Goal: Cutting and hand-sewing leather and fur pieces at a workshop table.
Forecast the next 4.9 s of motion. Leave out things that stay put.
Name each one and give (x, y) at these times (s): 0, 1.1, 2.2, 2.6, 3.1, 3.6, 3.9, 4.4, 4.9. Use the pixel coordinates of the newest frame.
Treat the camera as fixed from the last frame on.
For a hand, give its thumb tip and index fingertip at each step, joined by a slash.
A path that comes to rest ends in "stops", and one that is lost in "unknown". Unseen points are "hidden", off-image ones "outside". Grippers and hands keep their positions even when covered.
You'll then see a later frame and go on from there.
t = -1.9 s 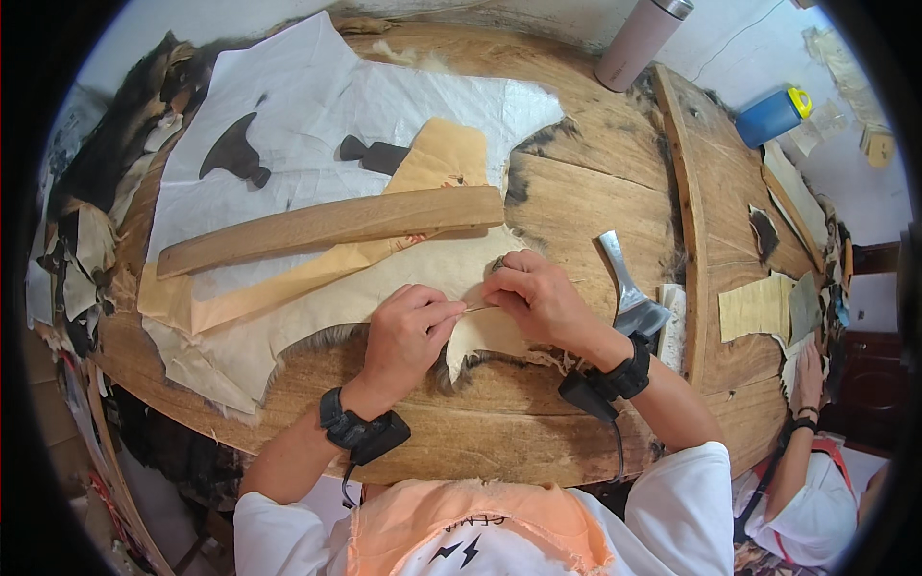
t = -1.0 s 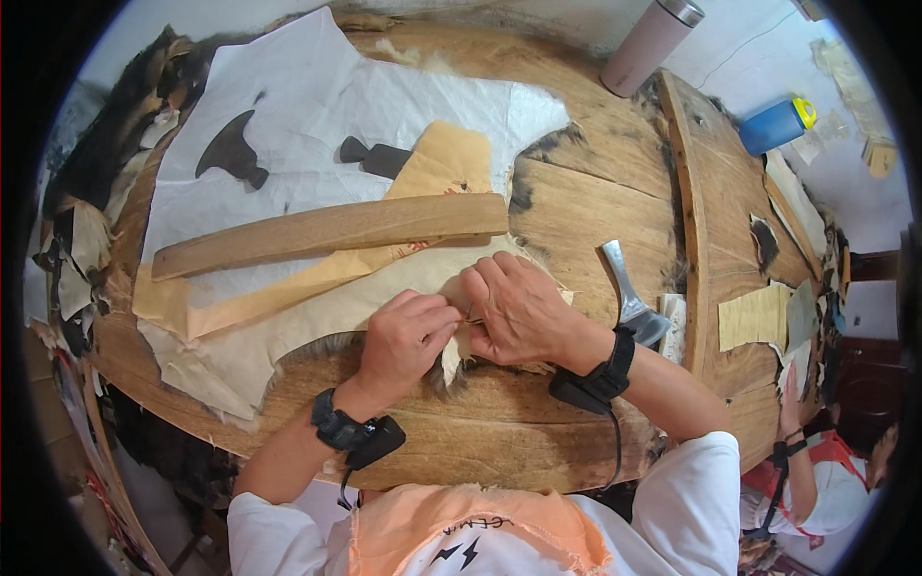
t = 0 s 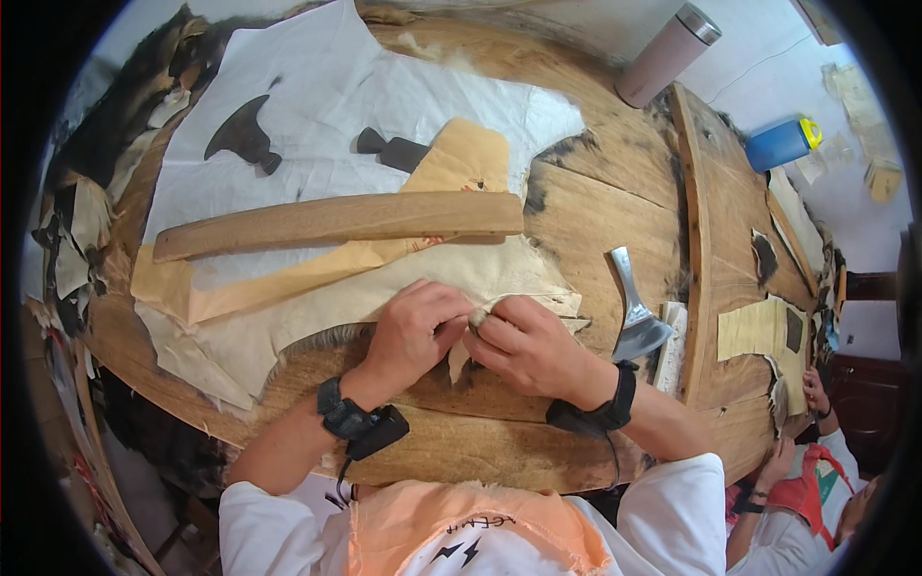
metal sewing needle: hidden hidden hidden (470, 329) (492, 334) hidden hidden hidden (521, 316)
left hand: (462, 319)/(466, 311) (464, 328)/(472, 317) (465, 316)/(462, 311) (444, 342)/(468, 334) (468, 319)/(466, 312) (458, 326)/(469, 318) (462, 325)/(471, 312) (473, 308)/(471, 303) (510, 319)/(498, 323)
right hand: (491, 366)/(476, 345) (505, 378)/(511, 360) (525, 362)/(521, 352) (501, 334)/(495, 327) (518, 345)/(514, 336) (510, 364)/(500, 358) (502, 339)/(497, 332) (553, 366)/(548, 366) (583, 310)/(572, 322)

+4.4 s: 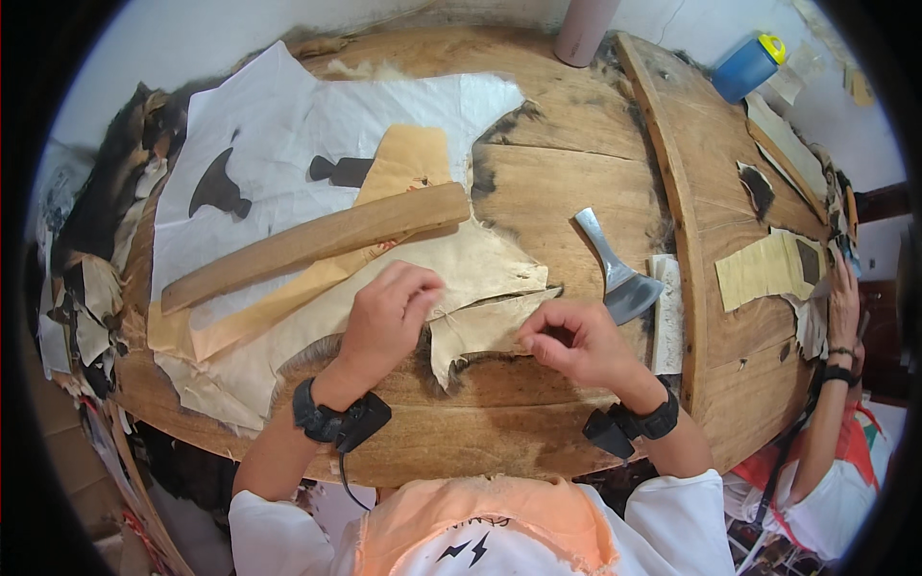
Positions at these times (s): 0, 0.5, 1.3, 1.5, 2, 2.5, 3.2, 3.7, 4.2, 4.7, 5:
metal sewing needle: hidden (491, 300) (339, 383) hidden hidden hidden hidden hidden hidden hidden hidden
length of white sewing thread: hidden hidden hidden hidden hidden hidden hidden (196, 418) (206, 444) (167, 457) (181, 470)
left hand: (440, 301)/(438, 296) (479, 305)/(472, 311) (322, 394)/(326, 392) (214, 415)/(213, 408) (260, 519)/(252, 510) (223, 497)/(219, 493) (163, 417)/(166, 412) (213, 446)/(217, 445) outside (192, 506)/(186, 503) (155, 480)/(156, 476)
right hand: (526, 345)/(523, 345) (546, 281)/(538, 296) (396, 367)/(397, 365) (357, 378)/(360, 374) (295, 500)/(245, 464) (228, 492)/(197, 464) (155, 424)/(146, 409) (163, 433)/(160, 427) (159, 429)/(158, 417) (200, 488)/(199, 488) (183, 431)/(183, 431)

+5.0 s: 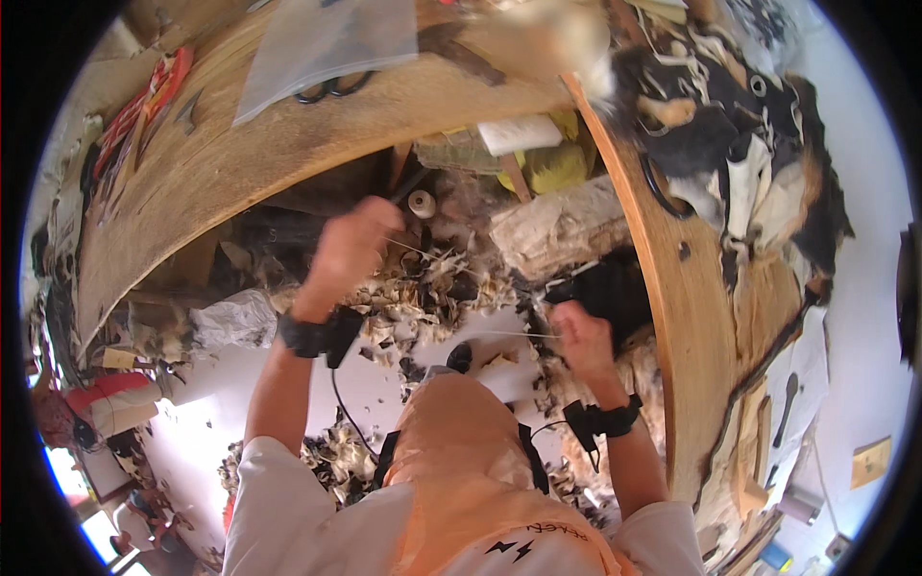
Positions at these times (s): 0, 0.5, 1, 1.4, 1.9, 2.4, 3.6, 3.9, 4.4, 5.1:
metal sewing needle: hidden hidden hidden hidden hidden hidden (635, 437) (644, 450) (659, 472) hidden
length of white sewing thread: (483, 333) (515, 297) (583, 352) (602, 373) (607, 371) (621, 378) (604, 390) (612, 399) (621, 417) (634, 437)
left hand: (389, 228)/(396, 226) (541, 353)/(544, 347) (612, 404)/(615, 400) (625, 413)/(628, 410) (618, 400)/(621, 401) (606, 341)/(604, 336) (624, 443)/(639, 431) (635, 443)/(636, 439) (644, 449)/(632, 450) (646, 479)/(672, 465)
right hand: (554, 322)/(551, 318) (557, 389)/(544, 341) (604, 421)/(603, 390) (599, 433)/(594, 423) (626, 442)/(611, 438) (641, 430)/(636, 420) (633, 451)/(633, 447) (634, 462)/(637, 459) (655, 479)/(667, 479) (659, 487)/(673, 490)

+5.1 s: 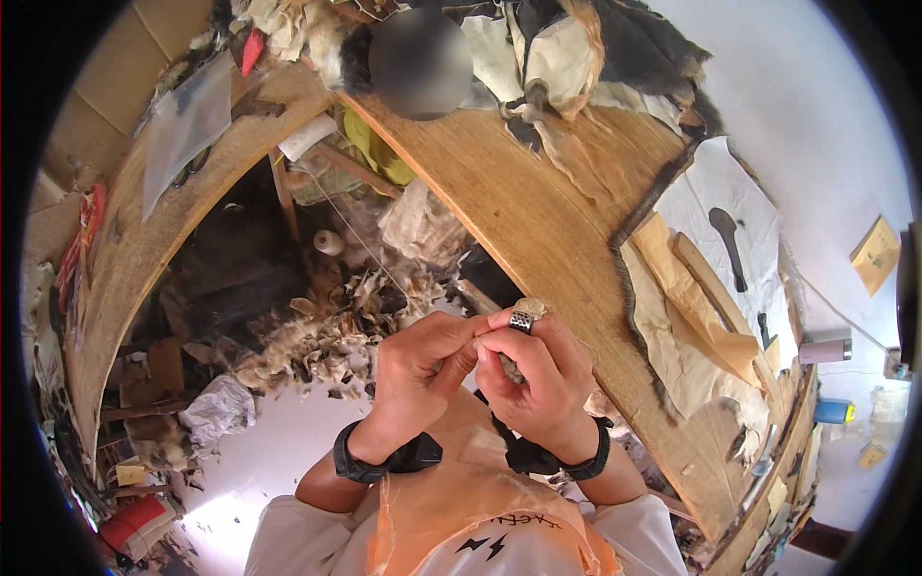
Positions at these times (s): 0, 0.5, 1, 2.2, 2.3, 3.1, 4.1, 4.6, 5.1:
metal sewing needle: hidden hidden hidden (664, 288) (719, 288) hidden hidden hidden hidden
length of white sewing thread: (401, 288) (414, 287) (423, 286) (552, 288) (567, 285) (608, 303) (538, 360) (636, 425) (722, 480)
left hand: (480, 344)/(497, 315) (485, 340)/(506, 312) (493, 342)/(510, 315) (466, 321)/(480, 310) (460, 320)/(475, 312) (550, 363)/(548, 370) (380, 279)/(378, 299) (395, 286)/(411, 262) (690, 357)/(688, 348)
right hand: (485, 342)/(493, 335) (494, 340)/(502, 327) (499, 341)/(510, 327) (677, 301)/(667, 291) (727, 293)/(712, 284) (580, 369)/(584, 353) (792, 477)/(794, 466) (746, 560)/(750, 553) (737, 541)/(745, 533)

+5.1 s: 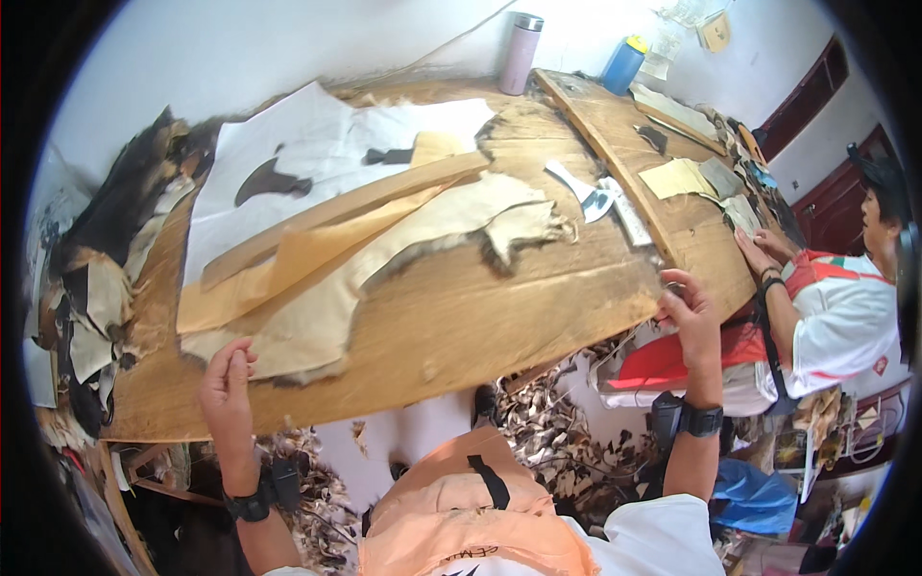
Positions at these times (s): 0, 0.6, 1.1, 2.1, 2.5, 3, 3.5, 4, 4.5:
length of white sewing thread: (461, 340) (539, 294) (581, 268) (567, 277) (566, 278) (565, 263) stops
left hand: (237, 353)/(244, 341) (511, 225)/(507, 211) (521, 228)/(518, 208) (521, 237)/(518, 215) (518, 225)/(517, 213) (513, 220)/(514, 215) stops
right hand: (666, 295)/(663, 276) (590, 208)/(587, 202) (550, 207)/(544, 207) (538, 230)/(534, 217) (531, 222)/(534, 213) (536, 205)/(531, 195) (535, 207)/(533, 202) (529, 220)/(521, 195) (526, 228)/(520, 204)

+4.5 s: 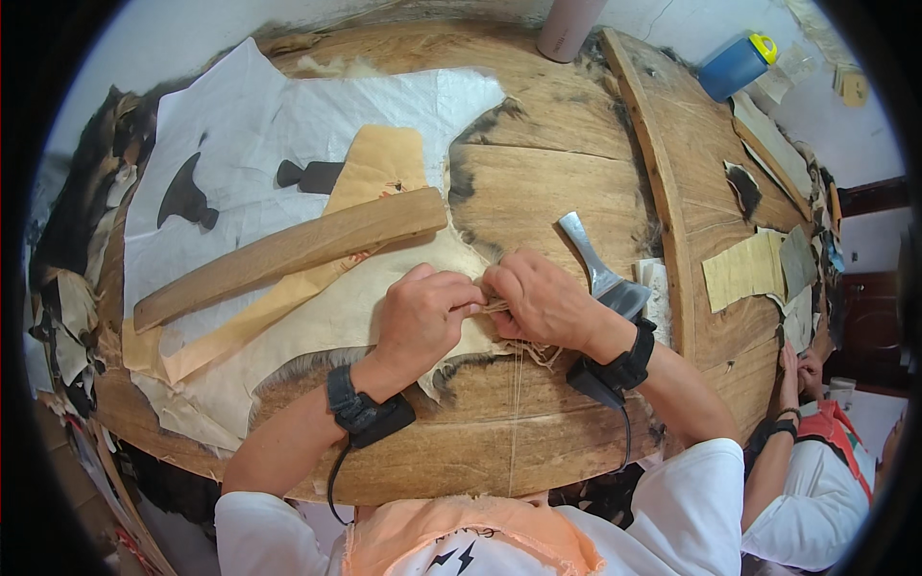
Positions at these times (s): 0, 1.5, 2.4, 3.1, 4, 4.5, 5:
metal sewing needle: (493, 307) (896, 296) hidden hidden hidden hidden hidden
length of white sewing thread: (516, 410) (696, 318) (575, 327) (617, 308) (582, 366) (488, 335) (506, 334)
left hand: (472, 306)/(475, 301) (480, 308)/(492, 294) (481, 309)/(487, 294) (479, 310)/(488, 297) (475, 310)/(485, 298) (484, 349)/(492, 331) (486, 298)/(482, 292)
right hand: (495, 317)/(493, 286) (851, 291)/(863, 272) (609, 355)/(606, 354) (515, 334)/(521, 325) (554, 435)/(547, 431) (513, 346)/(505, 339) (536, 357)/(534, 351)

